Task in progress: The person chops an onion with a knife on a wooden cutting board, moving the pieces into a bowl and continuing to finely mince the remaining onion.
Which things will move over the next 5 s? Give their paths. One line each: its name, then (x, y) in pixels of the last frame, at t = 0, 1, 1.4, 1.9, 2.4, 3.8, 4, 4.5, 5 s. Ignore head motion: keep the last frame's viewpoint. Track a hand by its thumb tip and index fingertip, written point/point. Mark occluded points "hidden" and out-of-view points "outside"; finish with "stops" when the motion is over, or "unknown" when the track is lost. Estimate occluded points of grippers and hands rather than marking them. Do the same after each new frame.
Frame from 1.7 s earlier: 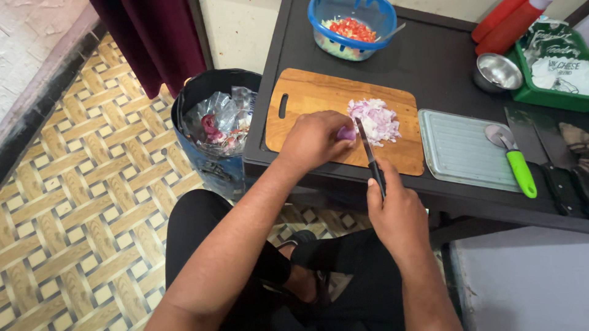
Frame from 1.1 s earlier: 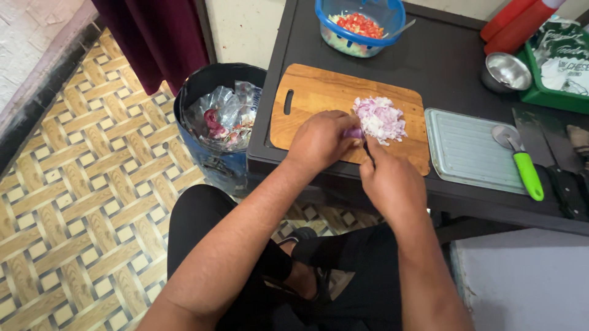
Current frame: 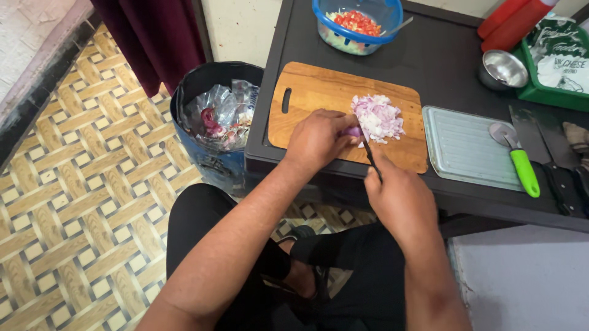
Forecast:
small black-handled knife: (369, 152) (364, 151) (371, 161) (363, 149) (367, 170) (403, 152) (394, 134) (380, 123) (381, 124)
red onion wedge: (352, 131) (350, 132) (353, 133) (352, 133) (350, 130) (329, 102) stops
right hand: (370, 171)/(374, 148) (365, 166)/(368, 143) (374, 192)/(378, 166) (363, 164)/(367, 141) (370, 202)/(374, 174) (397, 179)/(405, 160) (382, 145)/(389, 142) (369, 140)/(376, 137) (371, 141)/(378, 140)

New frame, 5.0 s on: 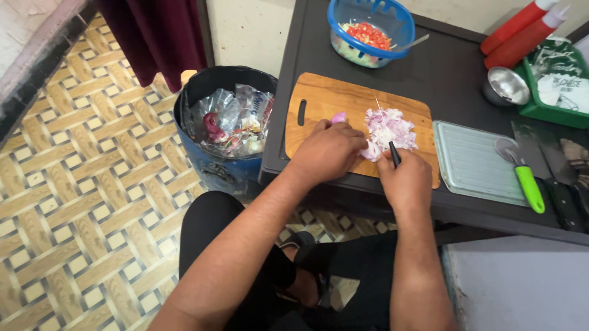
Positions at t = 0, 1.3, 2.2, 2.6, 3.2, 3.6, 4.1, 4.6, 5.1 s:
small black-handled knife: (389, 140) (375, 132) (368, 139) (375, 143) (373, 140) (374, 138) (372, 139) (370, 138) (388, 147)
right hand: (380, 156)/(386, 155) (370, 159)/(379, 147) (363, 158)/(371, 145) (370, 169)/(379, 152) (369, 164)/(376, 156) (376, 162)/(386, 156) (373, 166)/(384, 161) (372, 167)/(380, 160) (386, 166)/(387, 157)

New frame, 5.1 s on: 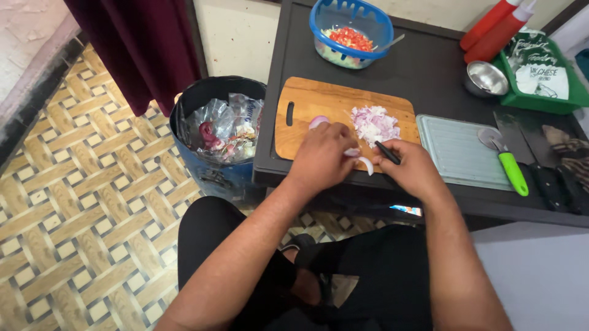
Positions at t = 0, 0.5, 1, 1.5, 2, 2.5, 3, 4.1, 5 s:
small black-handled knife: (376, 143) (384, 159) (378, 159) (371, 171) (365, 171) (354, 137) (389, 152) (372, 174) (370, 171)
bunch of red onion slices: (358, 157) (365, 165) (371, 171) (361, 158) (351, 146) (346, 149) (361, 148) stops
left hand: (354, 161)/(354, 151) (360, 166)/(360, 163) (362, 172)/(362, 164) (360, 190)/(365, 172) (355, 186)/(357, 172) (340, 156)/(344, 131) (362, 152)/(355, 151) (356, 153)/(353, 150) (357, 153)/(352, 148)
right hand: (376, 161)/(376, 153) (374, 178)/(380, 166) (365, 187)/(381, 173) (368, 189)/(378, 176) (372, 186)/(378, 176) (353, 153)/(358, 163) (390, 177)/(389, 169) (378, 202)/(379, 177) (379, 206)/(377, 177)

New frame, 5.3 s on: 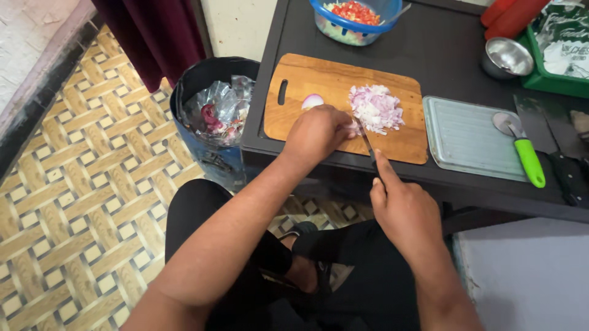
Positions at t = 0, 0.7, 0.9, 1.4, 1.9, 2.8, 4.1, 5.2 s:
small black-handled knife: (370, 150) (364, 158) (367, 159) (359, 143) (366, 158) (368, 156) (350, 130) (360, 155)
bunch of red onion slices: (352, 129) (353, 129) (346, 126) (348, 128) (350, 128) (347, 122) (345, 126) (343, 121)
left hand: (352, 133)/(349, 125) (349, 136)/(342, 131) (347, 137)/(345, 117) (351, 133)/(345, 127) (349, 133)/(341, 130) (348, 129)/(340, 122) (344, 126)/(342, 125) (342, 124)/(343, 106)
right hand: (376, 183)/(377, 152) (373, 196)/(373, 164) (379, 192)/(377, 161) (363, 176)/(365, 147) (378, 196)/(376, 167) (377, 187)/(376, 156) (355, 161)/(357, 132) (370, 190)/(371, 161)

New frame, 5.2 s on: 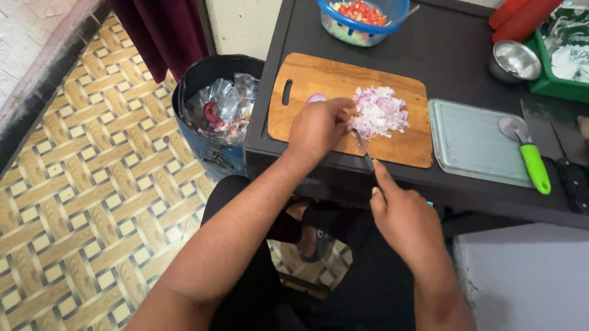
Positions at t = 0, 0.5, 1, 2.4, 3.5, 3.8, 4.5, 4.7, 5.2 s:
small black-handled knife: (367, 157) (359, 142) (366, 150) (407, 155) (399, 129) (387, 157) (392, 136) (403, 129) (415, 145)
red onion wedge: (316, 99) (316, 99) (316, 99) hidden (322, 101) (324, 100) (326, 102) stops
left hand: (349, 126)/(351, 108) (344, 124)/(347, 111) (341, 118)/(345, 113) (358, 117)/(371, 109) (326, 102)/(328, 90) (325, 99)/(327, 90) (328, 101)/(327, 93) (328, 100)/(326, 93) (325, 105)/(324, 93)
right hand: (376, 193)/(378, 164) (363, 174)/(367, 146) (376, 183)/(378, 153) (420, 178)/(423, 162) (416, 145)/(416, 133) (416, 171)/(412, 158) (414, 156)/(413, 143) (426, 153)/(423, 140) (438, 161)/(436, 148)

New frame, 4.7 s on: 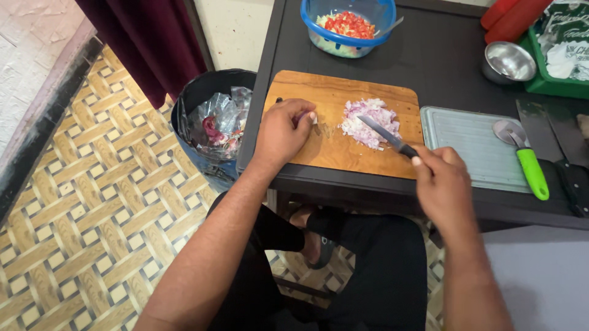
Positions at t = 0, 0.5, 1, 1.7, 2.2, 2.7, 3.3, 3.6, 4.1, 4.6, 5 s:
small black-handled knife: (391, 139) (404, 154) (413, 171) (413, 151) (425, 147) (398, 156) (379, 159) (382, 161) (369, 167) (369, 165) (363, 170)
red onion wedge: (309, 118) (312, 118) (310, 124) (309, 125) (317, 131) (337, 145) (337, 142) (329, 145) (342, 145) stops
left hand: (313, 114)/(310, 107) (311, 119)/(310, 106) (304, 137)/(314, 111) (298, 135)/(322, 115) (318, 148)/(326, 124) (337, 163)/(335, 128) (348, 148)/(342, 137) (327, 132)/(324, 133) (350, 155)/(345, 139) (344, 149)/(339, 137) (345, 152)/(342, 141)
right hand: (415, 162)/(412, 149) (428, 169)/(426, 156) (442, 181)/(436, 167) (439, 170)/(438, 156) (450, 166)/(447, 152) (420, 178)/(419, 164) (386, 186)/(390, 174) (387, 192)/(392, 179) (370, 194)/(381, 173) (371, 195)/(380, 177) (366, 197)/(371, 169)

